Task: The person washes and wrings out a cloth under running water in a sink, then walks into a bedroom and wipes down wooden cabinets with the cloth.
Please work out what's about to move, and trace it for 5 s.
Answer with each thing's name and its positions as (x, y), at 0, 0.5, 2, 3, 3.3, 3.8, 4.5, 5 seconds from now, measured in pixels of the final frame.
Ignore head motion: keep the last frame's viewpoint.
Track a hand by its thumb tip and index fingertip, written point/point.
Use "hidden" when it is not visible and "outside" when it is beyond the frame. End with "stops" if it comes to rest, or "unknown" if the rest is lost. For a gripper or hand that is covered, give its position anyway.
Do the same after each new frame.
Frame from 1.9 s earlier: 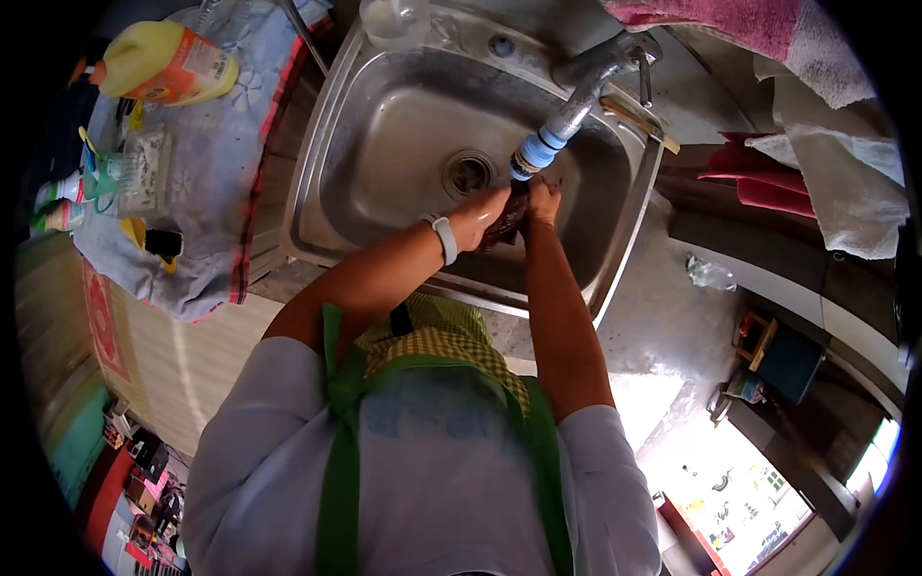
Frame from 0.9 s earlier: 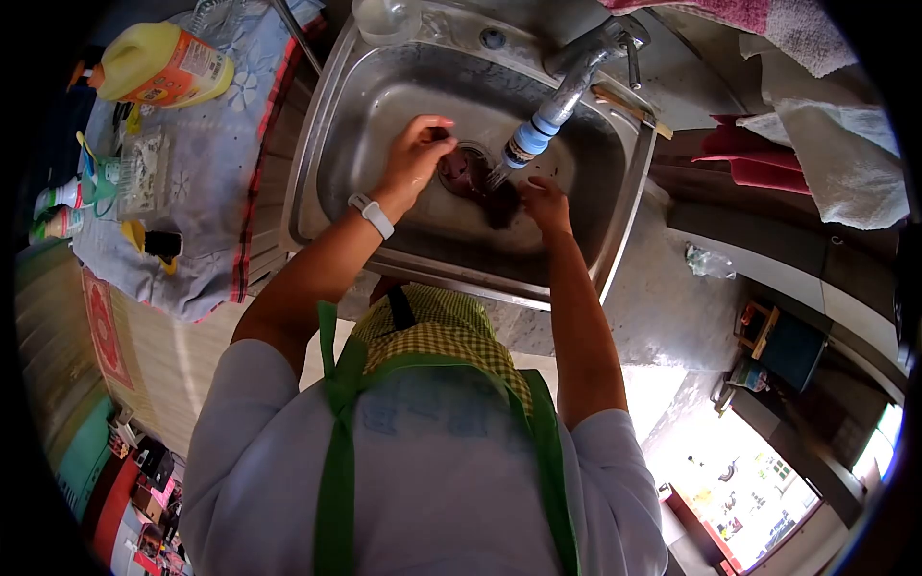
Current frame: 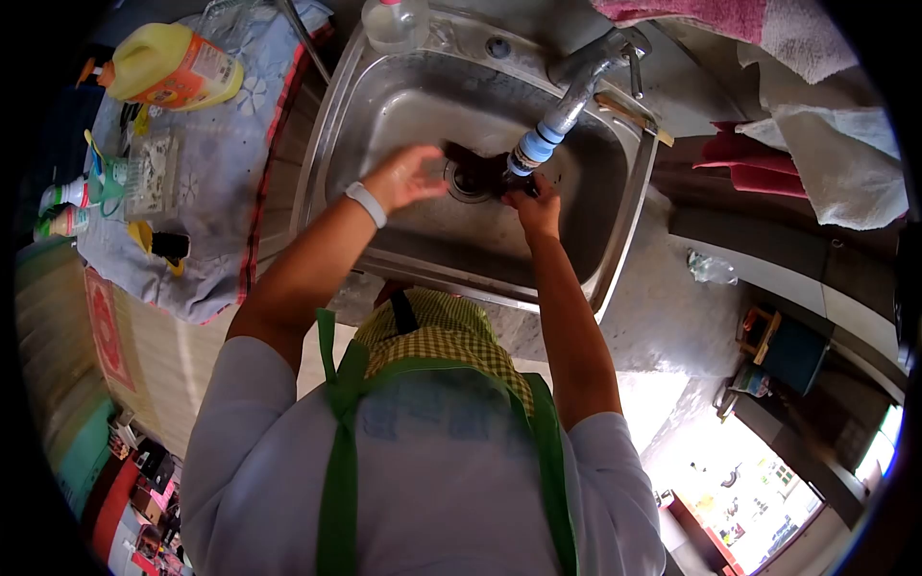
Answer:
dark brown cloth: (484, 171) (501, 203) (432, 184) hidden hidden (240, 462) (143, 479) (95, 439)
left hand: (433, 137)/(436, 139) (509, 171)/(511, 194) (444, 174)/(443, 196) (448, 269)/(441, 273) (443, 323)/(427, 307) (244, 474)/(227, 460) (140, 487)/(141, 482) (107, 450)/(109, 448)
right hand: (515, 185)/(517, 173) (526, 195)/(520, 189) (454, 123)/(437, 113) (401, 207)/(405, 207) (418, 228)/(415, 219) (233, 454)/(232, 440) (138, 472)/(139, 464) (84, 436)/(87, 437)

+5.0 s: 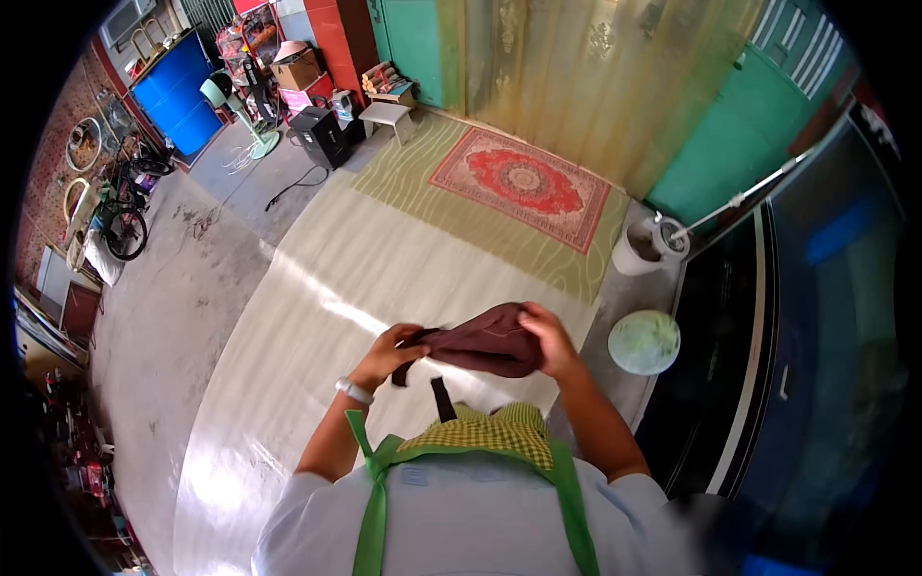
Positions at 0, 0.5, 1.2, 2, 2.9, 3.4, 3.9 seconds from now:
dark brown cloth: (483, 343) (572, 90) (569, 19) (626, 21) (626, 66) (627, 24) (648, 29)
yellowish plastic strip curtain: (583, 79) (583, 79) (583, 79) outside hidden hidden hidden
left hand: (429, 347)/(424, 328) (557, 76)/(576, 81) (578, 16)/(576, 20) outside (558, 23)/(557, 24) (566, 16)/(567, 17) (611, 15)/(611, 16)
right hand: (524, 314)/(510, 308) (571, 75)/(565, 70) (579, 15)/(573, 16) (633, 17)/(633, 19) (635, 66)/(634, 70) (634, 25)/(633, 26) (655, 29)/(654, 30)

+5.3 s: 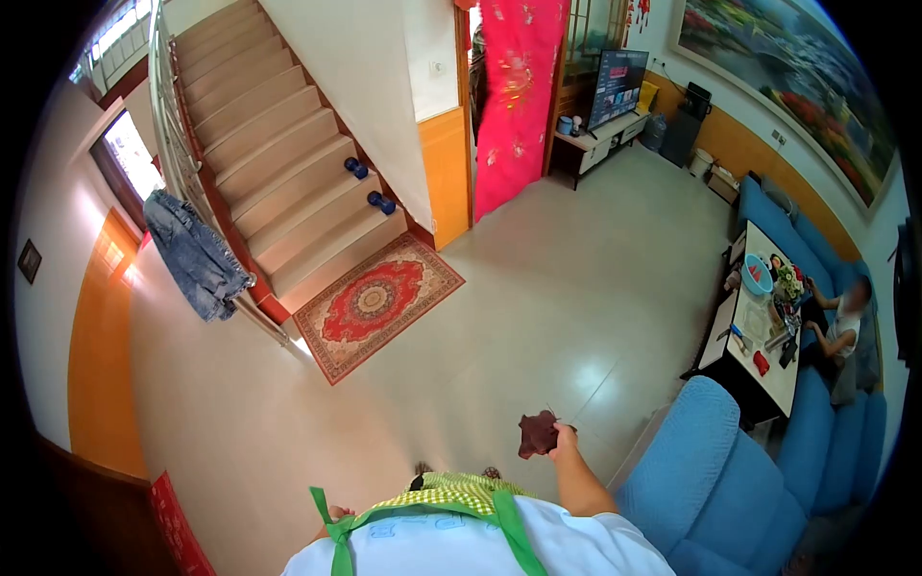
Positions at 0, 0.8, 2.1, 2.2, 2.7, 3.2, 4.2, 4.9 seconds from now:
dark brown cloth: (537, 433) (571, 476) (575, 239) (579, 224) (595, 195) (565, 171) (509, 125) (474, 115)
left hand: (345, 504)/(345, 505) (380, 378)/(381, 378) (442, 269)/(439, 271) (460, 237)/(458, 239) (496, 174)/(495, 176) (493, 152)/(492, 155) (465, 130)/(465, 131) (435, 110)/(433, 114)
right hand: (556, 420)/(555, 419) (597, 471)/(594, 471) (590, 228)/(585, 230) (594, 217)/(589, 219) (606, 185)/(599, 186) (573, 162)/(567, 163) (509, 117)/(505, 121) (477, 109)/(472, 111)

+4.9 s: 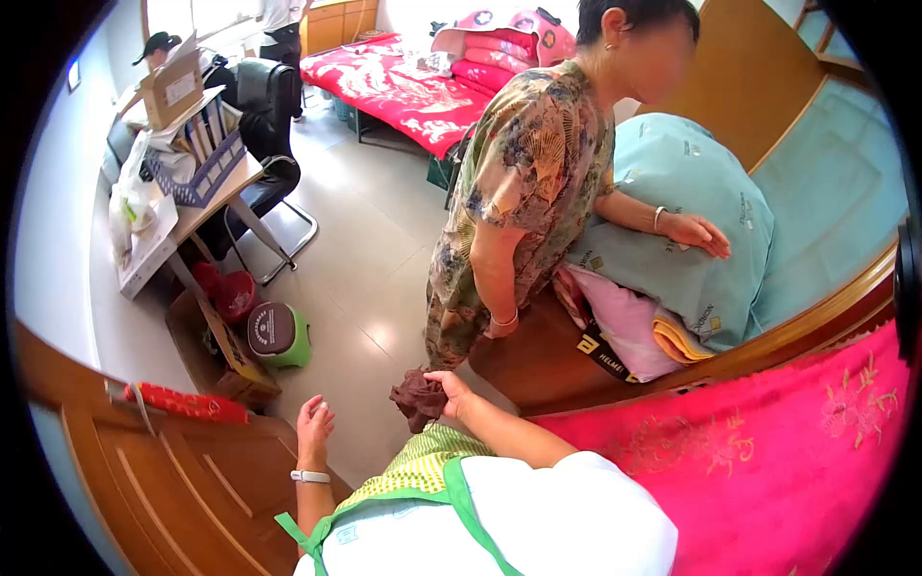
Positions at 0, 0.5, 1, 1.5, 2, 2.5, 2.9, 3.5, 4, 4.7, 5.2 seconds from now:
dark brown cloth: (419, 399) (355, 332) (322, 269) (336, 185) (381, 145) (439, 119) (476, 148) (515, 138) (525, 128) (536, 109) (509, 98)
left hand: (324, 403)/(321, 395) (316, 343)/(317, 340) (305, 279)/(309, 271) (322, 172)/(328, 166) (375, 116)/(378, 113) (436, 114)/(443, 109) (468, 131)/(475, 132) (509, 129)/(513, 138) (514, 128)/(515, 134) (517, 113)/(517, 119) (493, 108)/(490, 112)
right hand: (424, 371)/(413, 374) (359, 311)/(351, 312) (324, 250)/(323, 249) (355, 185)/(352, 184) (405, 169)/(405, 173) (444, 125)/(442, 124) (464, 139)/(466, 137) (520, 128)/(515, 128) (538, 119)/(528, 115) (526, 103)/(520, 103) (503, 95)/(496, 92)

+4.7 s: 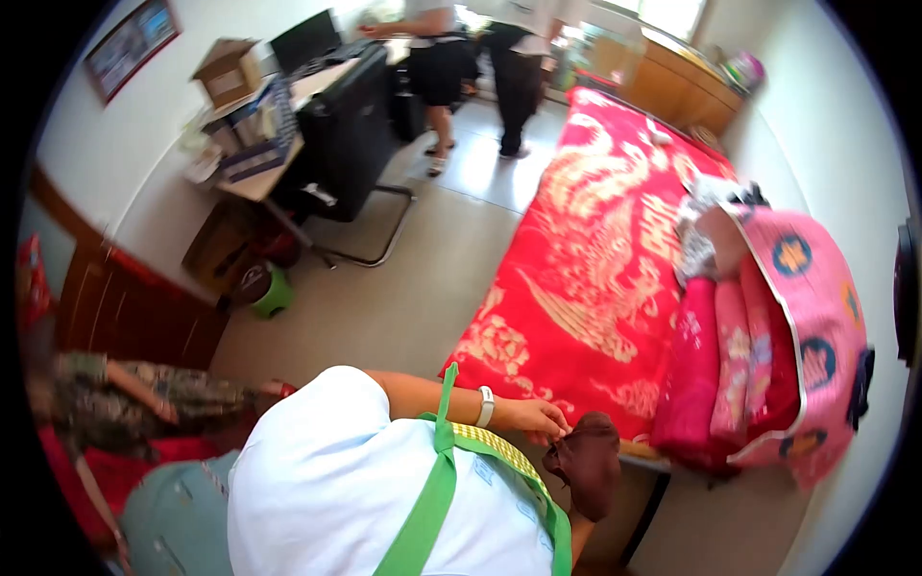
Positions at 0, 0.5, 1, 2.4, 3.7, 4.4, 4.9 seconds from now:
dark brown cloth: (588, 462) (575, 407) (583, 461) (601, 528) (672, 506) (652, 506) (672, 493)
left hand: (565, 431)/(566, 433) (536, 387)/(543, 383) (550, 410)/(552, 414) (558, 397)/(560, 401) (673, 307)/(681, 263) (673, 377)/(699, 324) (691, 256)/(699, 182)
right hand: (580, 443)/(586, 429) (558, 397)/(566, 377) (605, 445)/(595, 429) (618, 523)/(621, 518) (680, 473)/(678, 465) (679, 450)/(676, 439) (683, 436)/(679, 424)

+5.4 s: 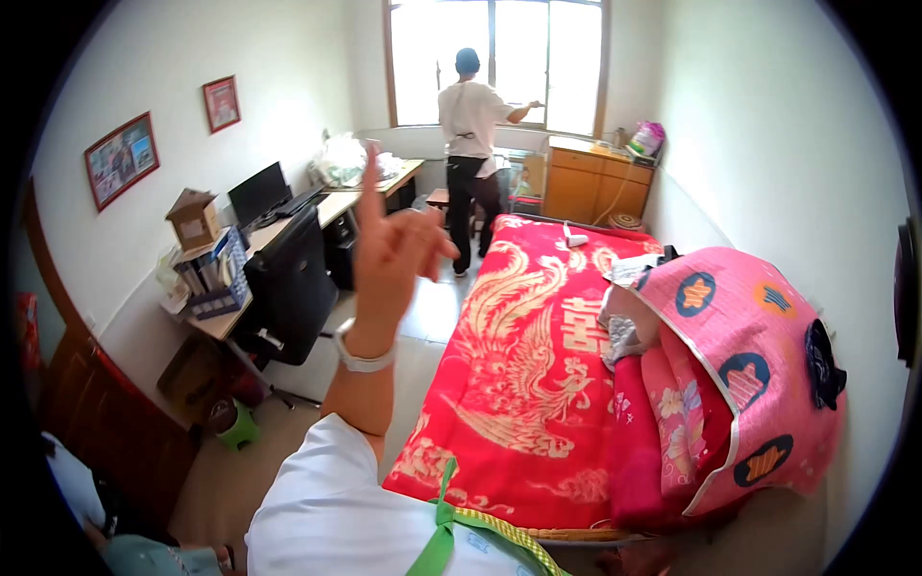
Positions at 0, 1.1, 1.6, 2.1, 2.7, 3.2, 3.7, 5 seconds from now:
dark brown cloth: (634, 560) (616, 545) outside (652, 556) (637, 542) (634, 566) (609, 528) outside
left hand: (432, 209)/(377, 154) (591, 495)/(605, 495) outside (640, 528)/(628, 529) (625, 528)/(626, 531) outside (623, 522)/(624, 523) outside
right hand: (638, 498)/(627, 488) (632, 533)/(632, 523) outside (640, 544)/(652, 529) (636, 521)/(636, 513) (646, 551)/(647, 545) (627, 548)/(630, 539) outside

